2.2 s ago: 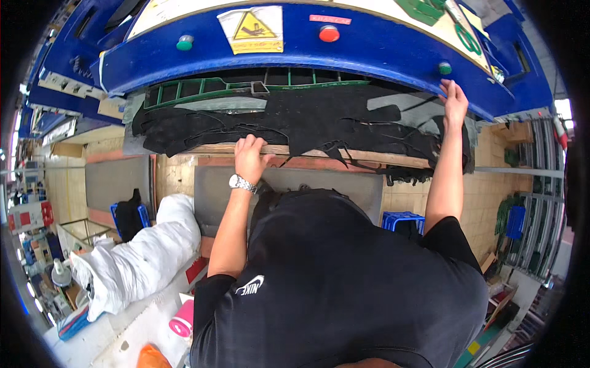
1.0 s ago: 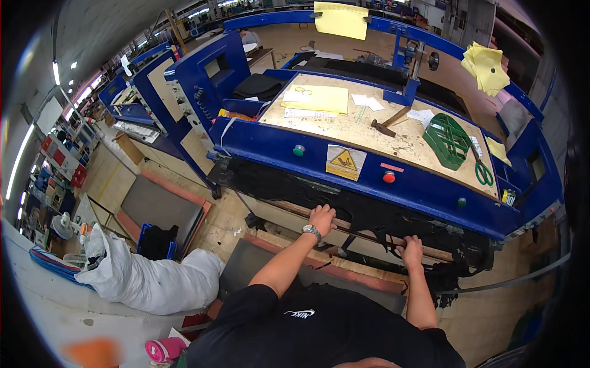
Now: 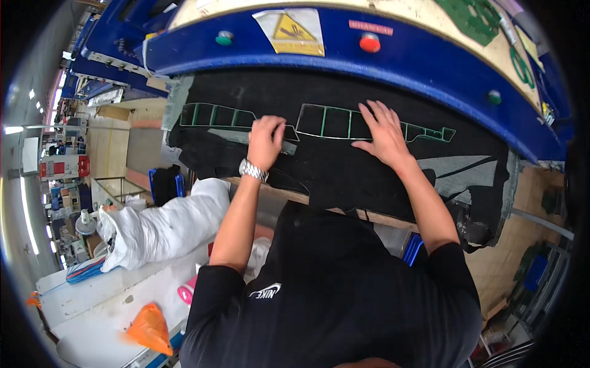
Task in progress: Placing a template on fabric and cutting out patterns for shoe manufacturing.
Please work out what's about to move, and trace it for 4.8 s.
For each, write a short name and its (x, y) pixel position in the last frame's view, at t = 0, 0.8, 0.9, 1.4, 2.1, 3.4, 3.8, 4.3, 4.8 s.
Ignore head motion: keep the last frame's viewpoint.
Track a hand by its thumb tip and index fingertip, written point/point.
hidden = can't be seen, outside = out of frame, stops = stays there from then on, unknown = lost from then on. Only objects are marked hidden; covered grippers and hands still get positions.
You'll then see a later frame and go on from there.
green ladder-shaped cutting die: (369, 127) (407, 204) (401, 203) (396, 205) stops
green ladder-shaped cutting die: (232, 119) (263, 94) stops
long black cut fabric piece: (339, 123) (377, 147) (375, 147) (359, 163) (299, 190) stops
long black cut fabric piece: (224, 117) (224, 117) (224, 117) (224, 117) (224, 117) (196, 137) (212, 181) (316, 183) (314, 177)
left hand: (282, 127)/(283, 123) (317, 143)/(314, 133) (317, 144)/(314, 136) (339, 172)/(330, 166) (259, 213)/(260, 211) (202, 138)/(195, 133) (166, 197)/(161, 193) (263, 222)/(261, 220) (268, 207)/(262, 198)
right hand: (361, 141)/(364, 107) (400, 220)/(396, 185) (396, 221)/(394, 189) (384, 173)/(384, 161) (352, 121)/(352, 111) (228, 143)/(219, 114) (288, 172)/(294, 171) (374, 132)/(378, 129) (371, 125)/(377, 118)

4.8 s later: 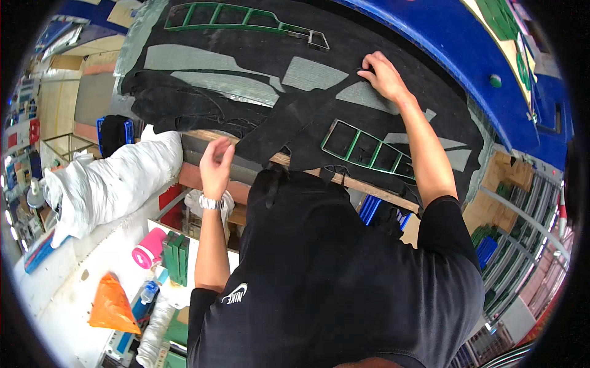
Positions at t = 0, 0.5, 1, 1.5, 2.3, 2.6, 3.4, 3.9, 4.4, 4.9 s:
green ladder-shaped cutting die: (380, 155) (380, 155) (380, 155) hidden hidden hidden (378, 156) (304, 145) (165, 163) (138, 151)
green ladder-shaped cutting die: (245, 19) (245, 19) (245, 19) (245, 19) (245, 19) (245, 19) (245, 19) (245, 19) (232, 12) (178, 81)
long black cut fabric piece: (290, 120) (282, 134) (243, 188) (261, 282) (288, 281) (288, 281) hidden hidden hidden hidden
long black cut fabric piece: (288, 117) (286, 127) (243, 189) (263, 287) (285, 291) stops
left hand: (233, 148)/(225, 138) (289, 151)/(282, 129) (281, 220)/(277, 217) (301, 262)/(298, 260) (308, 257)/(310, 251) (302, 262)/(305, 258) (361, 174)/(374, 144) (317, 175)/(325, 110) (170, 202)/(163, 177) (133, 156)/(143, 149)
right hand: (359, 71)/(366, 66) (380, 77)/(367, 61) (179, 110)/(174, 105) (220, 314)/(217, 317) (274, 292)/(267, 299) (278, 242)/(267, 243) (383, 171)/(390, 142) (349, 168)/(341, 125) (235, 34)/(242, 3) (188, 86)/(155, 64)

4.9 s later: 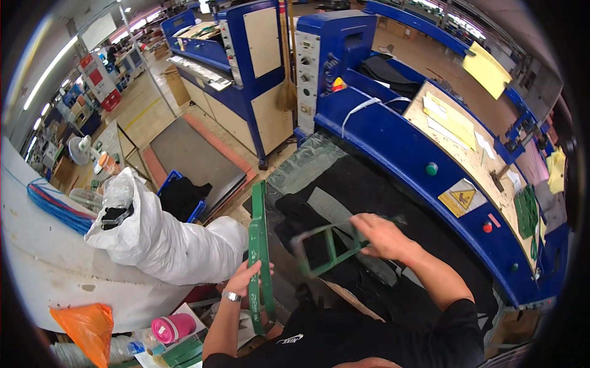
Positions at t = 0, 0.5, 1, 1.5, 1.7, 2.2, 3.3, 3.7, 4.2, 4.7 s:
green ladder-shaped cutting die: (260, 258) (298, 242) (305, 263) (307, 282) (293, 313) (247, 346) (213, 361) (214, 360) (207, 361) (207, 359)
green ladder-shaped cutting die: (358, 241) (323, 243) (323, 258) (319, 276) (304, 303) (251, 336) (208, 355) (210, 355) (203, 357) (203, 354)
left hand: (259, 261)/(265, 259) (298, 224)/(313, 230) (307, 235)/(323, 237) (304, 262)/(316, 258) (280, 292)/(292, 285) (230, 353)/(239, 329) outside/(226, 362) (217, 361)/(219, 360) (218, 352)/(217, 349) outside
right hand: (363, 250)/(354, 219) (333, 248)/(315, 250) (335, 258)/(317, 264) (330, 272)/(313, 284) (313, 294)/(297, 313) (230, 323)/(228, 321) outside/(201, 361) (207, 367)/(198, 357) outside/(196, 365) (270, 318)/(266, 310)

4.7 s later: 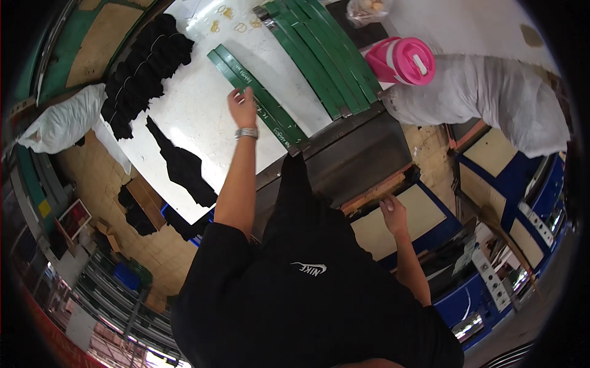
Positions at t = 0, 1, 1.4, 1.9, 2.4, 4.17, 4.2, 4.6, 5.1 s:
long green cutting die with white lettering: (262, 96) (363, 182) (397, 272) (391, 287) (391, 292) (394, 288) stops
long green cutting die with white lettering: (255, 102) (341, 171) (392, 257) (386, 269) (381, 270) (369, 253) stops
large black fabric sheet: (378, 304) (378, 304) (378, 304) (378, 304) (378, 304) (365, 257) (363, 257) (359, 255) (352, 246)
left hand: (257, 87)/(244, 87) (367, 181)/(371, 164) (405, 281)/(411, 273) (392, 283)/(395, 278) (443, 266)/(442, 260) (389, 291)/(387, 295) (396, 288)/(395, 292) (399, 285)/(398, 290) (435, 262)/(437, 269)
right hand: (381, 202)/(386, 194) (367, 270)/(372, 265) (346, 314)/(346, 312) (357, 311)/(359, 313) (355, 313)/(355, 313) (361, 306)/(363, 312) (360, 306)/(362, 312) (362, 306)/(364, 312) (380, 305)/(378, 302)

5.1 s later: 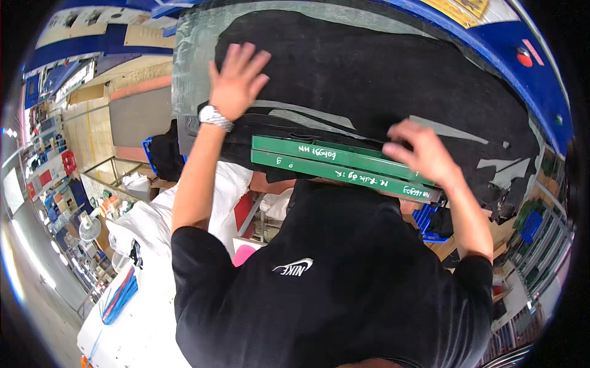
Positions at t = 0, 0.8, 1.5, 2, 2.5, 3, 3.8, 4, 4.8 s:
long green cutting die with white lettering: (343, 156) (356, 85) (367, 85) (367, 81) (357, 83) (350, 81) (364, 86) stops
long green cutting die with white lettering: (341, 174) (341, 174) (341, 174) (341, 174) (341, 174) (341, 174) (341, 174) (341, 174) (385, 171)
left hand: (257, 75)/(255, 52) (239, 74)/(235, 59) (271, 80)/(262, 68) (260, 82)/(252, 70) (259, 87)/(251, 76) (254, 87)/(243, 76) (262, 99)/(257, 83) (334, 174)/(336, 161) (393, 200)/(397, 193)
right hand: (394, 147)/(396, 135) (405, 123)/(416, 120) (436, 126)/(454, 102) (434, 120)/(445, 99) (432, 121)/(446, 100) (429, 119)/(441, 98) (426, 126)/(442, 103) (439, 147)/(454, 134) (441, 226)/(433, 190)

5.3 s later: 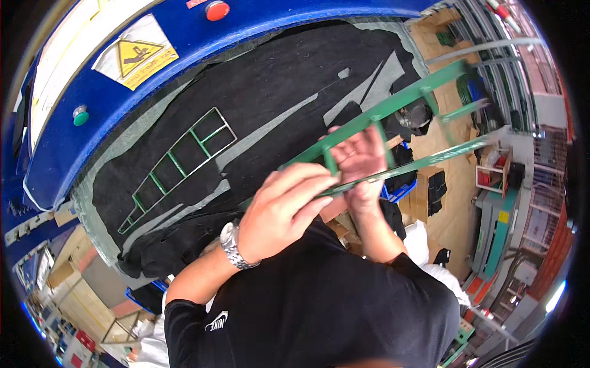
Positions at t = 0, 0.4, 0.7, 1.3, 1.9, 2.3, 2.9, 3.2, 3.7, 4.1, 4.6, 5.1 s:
long green cutting die with white lettering: (175, 166) (175, 166) (175, 166) (175, 168) (174, 164) (174, 163) (173, 166) (173, 167) (172, 171) (171, 171) (168, 177) (163, 183)
long green cutting die with white lettering: (369, 152) (358, 59) (295, 84) (288, 92) (289, 90) (289, 88) (291, 87) (293, 84) (283, 81) stops
left hand: (325, 200)/(328, 180) (222, 159)/(212, 148) (229, 157)/(214, 147) (228, 159)/(213, 147) (231, 151)/(220, 133) (229, 152)/(219, 133) (233, 149)/(219, 132) (235, 147)/(221, 132) (234, 150)/(221, 137) (198, 190)/(176, 183) (136, 232)/(119, 232) (132, 230)/(124, 227)
right hand: (361, 186)/(369, 116) (374, 84)/(373, 40) (320, 89)/(293, 62) (314, 89)/(304, 59) (353, 67)/(357, 50) (353, 68)/(357, 51) (354, 67)/(359, 50) (356, 60)/(358, 46) (345, 54)/(345, 39) (338, 59)/(335, 42) (242, 137)/(207, 117) (232, 146)/(197, 123)

